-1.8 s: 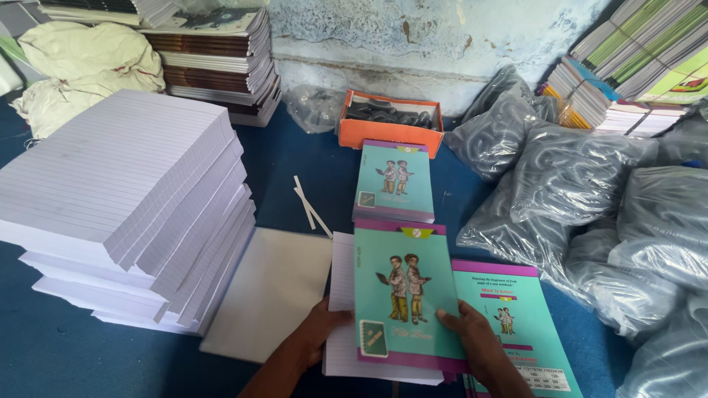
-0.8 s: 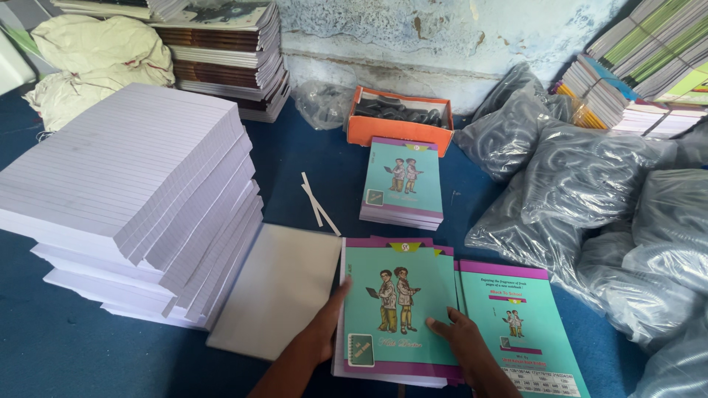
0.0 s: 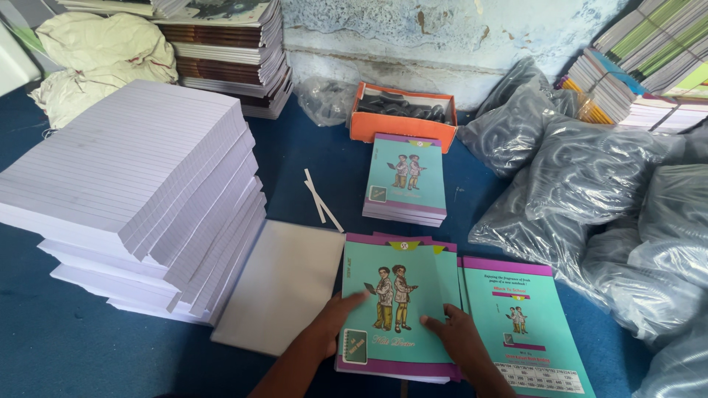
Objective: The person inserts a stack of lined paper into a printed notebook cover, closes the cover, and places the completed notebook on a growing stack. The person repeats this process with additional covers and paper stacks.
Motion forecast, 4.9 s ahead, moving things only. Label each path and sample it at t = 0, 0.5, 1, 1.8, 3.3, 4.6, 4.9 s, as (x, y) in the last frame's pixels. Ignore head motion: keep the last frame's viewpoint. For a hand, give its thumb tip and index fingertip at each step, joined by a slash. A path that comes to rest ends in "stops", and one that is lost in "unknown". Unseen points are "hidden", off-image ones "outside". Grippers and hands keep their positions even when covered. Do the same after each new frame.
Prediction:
teal illustrated notebook front cover: (394, 303) (396, 302) (397, 301) (384, 297) (403, 283) stops
bundle of lined paper: (387, 374) (391, 376) (393, 379) (407, 364) (410, 365) (405, 365) (404, 365)
teal notebook back cover with table: (520, 324) (520, 324) (519, 329) (555, 296) hidden hidden hidden
left hand: (365, 296)/(361, 298) (368, 303)/(360, 292) (368, 308)/(362, 295) (356, 302)/(354, 292) (376, 291)/(373, 278) (382, 292)/(370, 278) (382, 291)/(372, 278)
right hand: (423, 317)/(430, 320) (454, 313)/(474, 311) (462, 341)/(491, 327) (563, 294)/(565, 298) (452, 310)/(443, 307) (458, 309)/(445, 303) (459, 308)/(447, 304)

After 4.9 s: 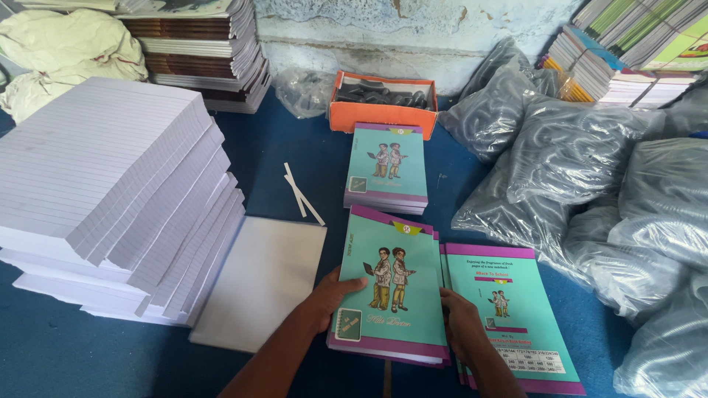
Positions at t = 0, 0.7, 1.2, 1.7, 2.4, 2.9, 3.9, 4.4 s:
clear plastic cover sheet: (262, 283) (262, 283) (262, 283) (262, 283) (263, 283) (268, 279) (373, 284) (388, 285)
left hand: (365, 282)/(357, 270) (366, 282)/(348, 275) (358, 281)/(347, 289) (343, 283)/(342, 283) (308, 314)/(293, 295) (294, 276)/(289, 284) (417, 297)/(408, 298) (425, 286)/(415, 281)
right hand: (445, 296)/(433, 292) (418, 297)/(430, 296) (422, 293)/(429, 297) (418, 297)/(434, 295) (416, 296)/(434, 293) (418, 298)/(437, 293) (429, 292)/(428, 297) (444, 279)/(427, 291)

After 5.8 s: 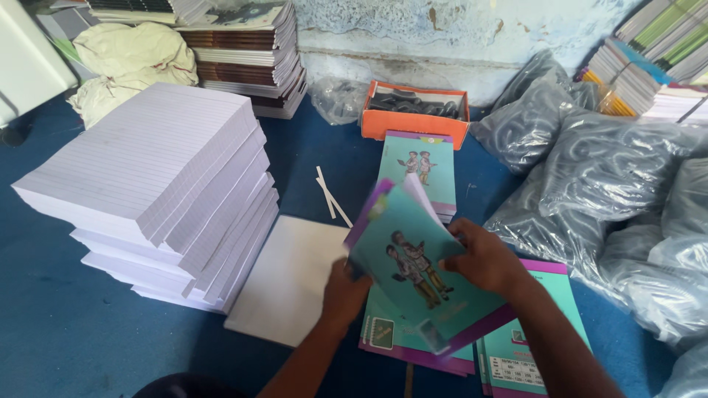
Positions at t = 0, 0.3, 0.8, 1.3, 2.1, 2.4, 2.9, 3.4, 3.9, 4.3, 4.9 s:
teal illustrated notebook front cover: (423, 269) (432, 270) (424, 277) (438, 278) (438, 279) (435, 274) (430, 282) (430, 277) (430, 278) (430, 278) (419, 273)
bundle of lined paper: (423, 199) (404, 213) (415, 247) (438, 248) (443, 247) (439, 239) (434, 254) (435, 243) (435, 247) (433, 247) (418, 245)
left hand: (372, 278)/(350, 257) (375, 264)/(337, 218) (385, 269)/(377, 249) (379, 270)/(379, 252) (377, 269)/(364, 244) (373, 261)/(367, 250) (371, 274)/(358, 241) (371, 267)/(370, 254) (370, 268)/(370, 256) (369, 266)/(371, 254) (370, 267)/(371, 250)
right hand: (444, 264)/(448, 241) (453, 266)/(447, 238) (456, 274)/(453, 247) (500, 281)/(505, 261) (504, 285)/(501, 274) (497, 282)/(496, 272) (497, 285)/(495, 266) (491, 283)/(491, 271) (493, 285)/(490, 273) (507, 264)/(507, 245) (410, 275)/(429, 227)

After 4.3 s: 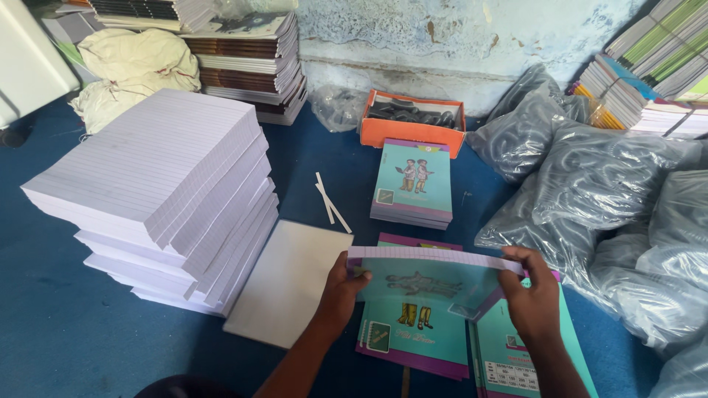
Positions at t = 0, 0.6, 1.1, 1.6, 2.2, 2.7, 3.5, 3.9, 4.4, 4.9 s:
teal illustrated notebook front cover: (428, 284) (418, 279) (423, 282) (430, 274) (437, 258) (436, 273) stops
bundle of lined paper: (431, 254) (417, 252) (403, 251) (434, 208) (440, 187) (447, 220) stops
left hand: (368, 273)/(370, 260) (369, 273)/(370, 256) (368, 272)/(370, 256) (359, 264)/(336, 255) (400, 248)/(389, 236) (400, 265)/(392, 257) stops
right hand: (504, 271)/(504, 252) (410, 282)/(428, 234) (418, 273)/(419, 250) (445, 252)/(442, 241) (473, 260)/(478, 252) (463, 280)/(465, 271) (455, 284)/(467, 272) (456, 288)/(462, 278) (458, 282)/(462, 273) (456, 280)/(462, 270)

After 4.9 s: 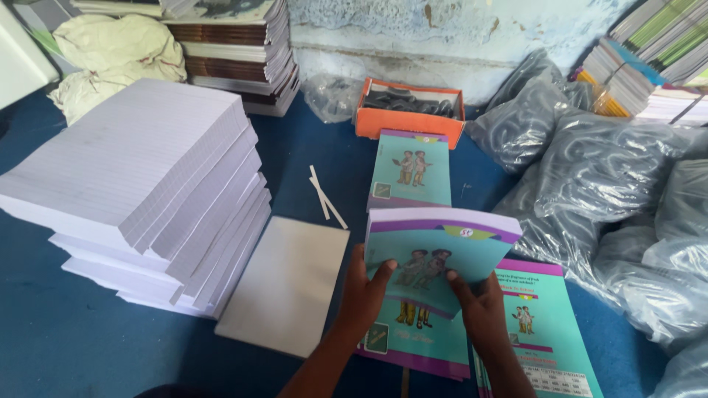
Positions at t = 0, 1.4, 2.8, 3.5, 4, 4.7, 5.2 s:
teal illustrated notebook front cover: (430, 266) (408, 299) (406, 301) (416, 205) (418, 157) (415, 156) (413, 161)
left hand: (393, 262)/(383, 253) (379, 290)/(379, 290) (362, 292)/(361, 294) (375, 195)/(370, 196) (382, 146)/(377, 147) (383, 145)/(381, 148) (382, 152)/(378, 155)
right hand: (453, 272)/(459, 262) (435, 298)/(440, 305) (449, 305)/(453, 304) (463, 205)/(465, 205) (456, 155)/(462, 154) (450, 153)/(455, 153) (445, 162)/(450, 161)

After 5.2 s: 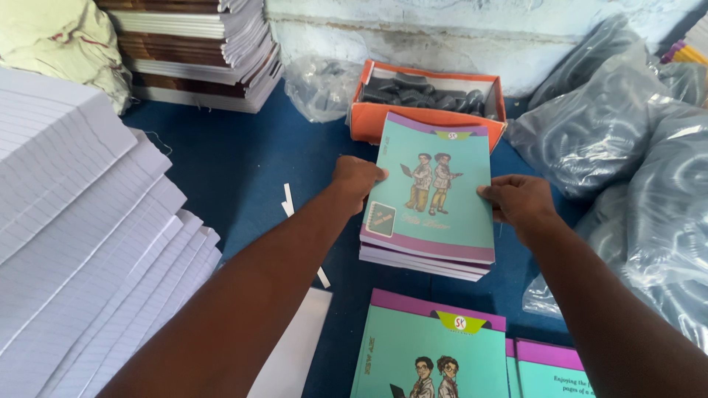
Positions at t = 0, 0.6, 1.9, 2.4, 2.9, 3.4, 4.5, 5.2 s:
left hand: (385, 172)/(380, 174) (386, 178)/(379, 179) (385, 178)/(377, 177) (378, 180)/(368, 181) (379, 182)/(374, 185) (387, 181)/(380, 185) (385, 224)/(363, 200) (385, 228)/(367, 202)
right hand: (480, 190)/(486, 188) (479, 196)/(483, 194) (477, 196)/(485, 199) (472, 199)/(481, 201) (475, 194)/(478, 204) (474, 197)/(477, 209) (479, 245)/(484, 259) (476, 248)/(481, 252)

